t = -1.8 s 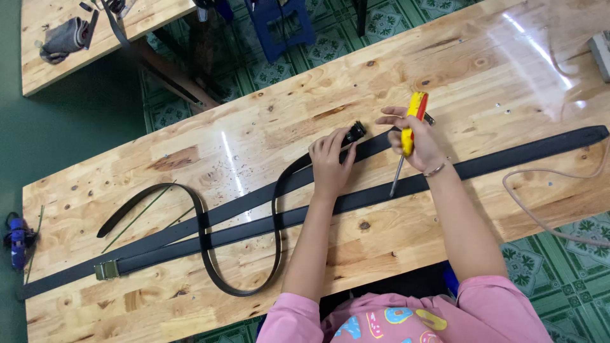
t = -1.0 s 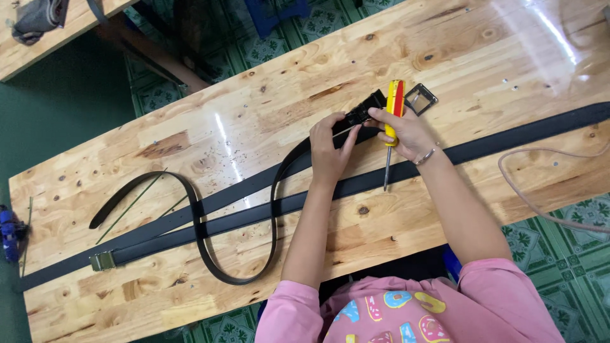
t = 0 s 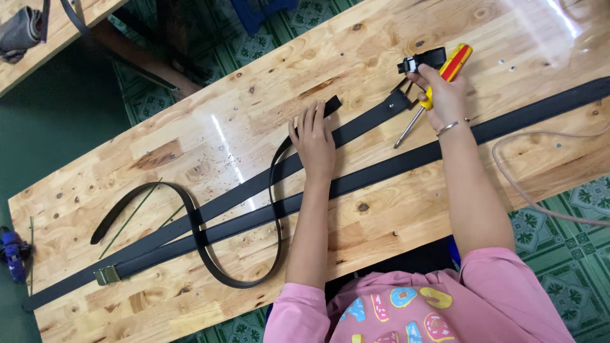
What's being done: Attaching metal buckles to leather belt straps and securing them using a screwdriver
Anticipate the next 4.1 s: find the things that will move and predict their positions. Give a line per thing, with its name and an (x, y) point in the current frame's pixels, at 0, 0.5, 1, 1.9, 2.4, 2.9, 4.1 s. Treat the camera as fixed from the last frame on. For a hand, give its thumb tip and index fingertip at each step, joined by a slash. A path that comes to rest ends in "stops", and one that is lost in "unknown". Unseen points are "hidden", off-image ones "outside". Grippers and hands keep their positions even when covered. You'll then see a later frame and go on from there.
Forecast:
yellow and red screwdriver: (438, 84) (458, 77) (462, 85) (437, 88) (406, 55) (412, 57) (401, 57)
left hand: (325, 120)/(322, 104) (367, 131)/(360, 118) (364, 133)/(353, 120) stops
right hand: (419, 66)/(434, 70) (445, 50)/(454, 47) (458, 70)/(456, 70) (421, 79)/(430, 74) (395, 74)/(407, 24) (411, 66)/(411, 36) (400, 63)/(388, 36)

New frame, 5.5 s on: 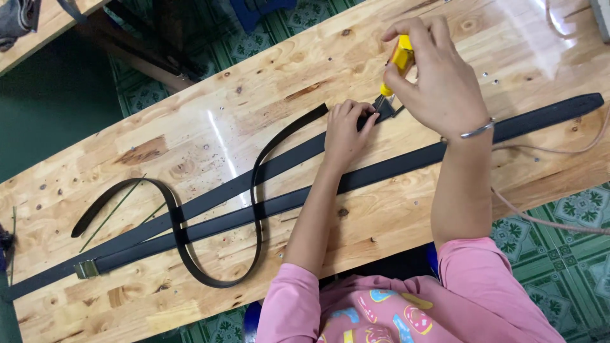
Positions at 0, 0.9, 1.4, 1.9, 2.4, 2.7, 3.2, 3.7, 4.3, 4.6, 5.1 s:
yellow and red screwdriver: (396, 65) (385, 67) (389, 67) (386, 68) (386, 67) (389, 65) (384, 68) (385, 64) (382, 70) (400, 65) (524, 85)
right hand: (392, 70)/(389, 41) (390, 75)/(377, 46) (368, 62)/(381, 40) (385, 70)/(375, 49) (366, 64)/(380, 37) (368, 56)/(382, 40) (378, 75)/(369, 47) (362, 63)/(375, 37) (360, 78)/(391, 53) (377, 81)/(392, 42) (510, 63)/(554, 45)

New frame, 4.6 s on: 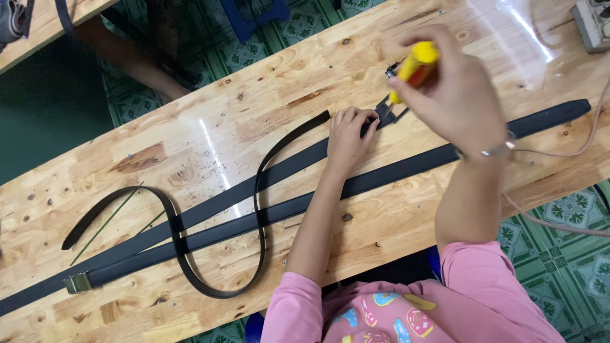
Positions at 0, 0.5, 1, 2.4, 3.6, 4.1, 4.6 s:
yellow and red screwdriver: (412, 71) (537, 88) (530, 92) (563, 131) (420, 95) (446, 84) (454, 84)
matte black belt strap: (204, 210) (204, 212) (205, 211) (208, 211) (204, 198) (223, 190) (222, 189)
metal pin buckle with leather tab: (392, 109) (392, 109) (392, 109) (392, 109) (393, 103) (419, 92) (421, 90)
left hand: (377, 122)/(376, 116) (380, 121)/(372, 120) (380, 124)/(382, 117) (379, 119)/(376, 116) (366, 104)/(360, 103) (368, 105)/(367, 96) (393, 119)/(378, 104)
right hand: (389, 85)/(404, 48) (521, 67)/(566, 50) (489, 79)/(548, 54) (512, 128)/(576, 99) (404, 98)/(422, 86) (433, 83)/(451, 79) (437, 81)/(454, 76)

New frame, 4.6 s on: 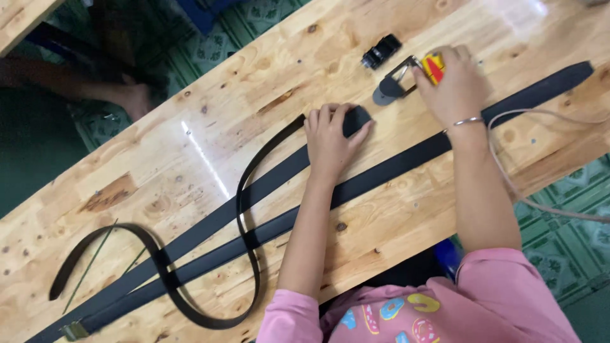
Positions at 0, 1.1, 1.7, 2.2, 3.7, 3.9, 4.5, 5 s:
yellow and red screwdriver: (434, 69) (405, 83) (400, 92) (386, 105) (384, 106) (385, 106) (411, 84) (396, 97)
metal pin buckle with leather tab: (398, 80) (401, 70) (385, 82) (375, 95) (379, 90) stops
left hand: (371, 122)/(352, 107) (362, 119)/(357, 107) (373, 121)/(373, 97) (364, 117)/(362, 113) (329, 111)/(328, 109) (330, 111)/(328, 109) (330, 110)/(329, 109) (336, 117)/(335, 103)
right hand: (415, 69)/(433, 59) (389, 88)/(407, 88) (380, 100)/(396, 105) (369, 115)/(380, 109) (369, 119)/(379, 100) (368, 116)/(378, 99) (394, 84)/(409, 84) (379, 112)/(386, 93)

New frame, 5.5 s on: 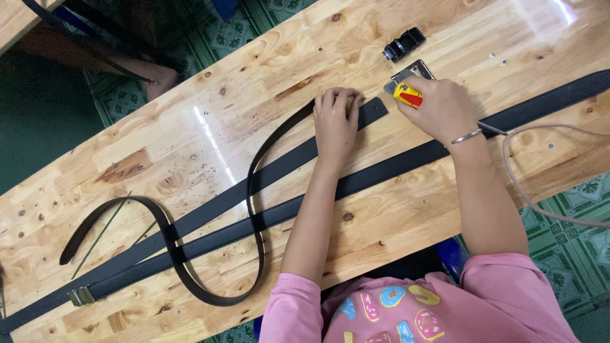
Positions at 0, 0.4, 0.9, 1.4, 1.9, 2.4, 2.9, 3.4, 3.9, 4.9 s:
yellow and red screwdriver: (409, 96) (413, 91) (414, 91) (413, 91) (412, 94) (414, 95) (408, 95) (413, 96) (434, 78) (424, 85)
metal pin buckle with leather tab: (408, 77) (407, 71) (400, 72) (397, 71) (395, 78) (393, 79) (392, 78) (393, 79) (392, 84) (398, 86)
left hand: (357, 98)/(356, 95) (387, 106)/(386, 98) (384, 102)/(387, 92) (385, 104)/(385, 95) (384, 105)/(387, 98) (386, 103)/(386, 98) (384, 105)/(383, 93) (385, 108)/(385, 100) stops
right hand: (400, 104)/(406, 88) (404, 100)/(407, 83) (396, 94)/(400, 85) (395, 95)/(399, 87) (395, 101)/(397, 88) (394, 108)/(396, 97) (392, 105)/(397, 88) (399, 106)/(401, 97) (403, 88)/(415, 75) (403, 90)/(424, 92)

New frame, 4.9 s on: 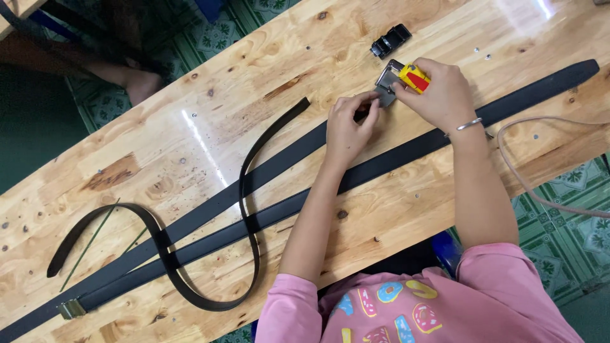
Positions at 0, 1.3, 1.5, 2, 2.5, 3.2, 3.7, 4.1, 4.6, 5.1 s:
yellow and red screwdriver: (416, 79) (405, 87) (405, 83) (401, 97) (396, 101) (398, 102) (406, 96) (417, 93) (416, 88) (401, 95)
metal pin buckle with leather tab: (390, 81) (388, 93) (389, 88) (393, 114) (399, 123) (394, 122) (392, 113) (397, 102) (385, 96) (379, 99)
left hand: (378, 105)/(379, 96) (374, 114)/(358, 95) (373, 116)/(352, 101) (376, 117)/(362, 103) (372, 115)/(366, 106) (372, 113)/(375, 97) (371, 114)/(374, 92) (374, 116)/(377, 93) (369, 109)/(369, 103) (366, 115)/(364, 90)
right hand: (394, 85)/(415, 86) (391, 102)/(400, 89) (393, 94)/(401, 83) (391, 111)/(391, 100) (387, 117)/(387, 108) (385, 120)/(382, 105) (382, 127)/(386, 79) (394, 123)/(397, 85) (396, 100)/(394, 86) (390, 102)/(384, 90)

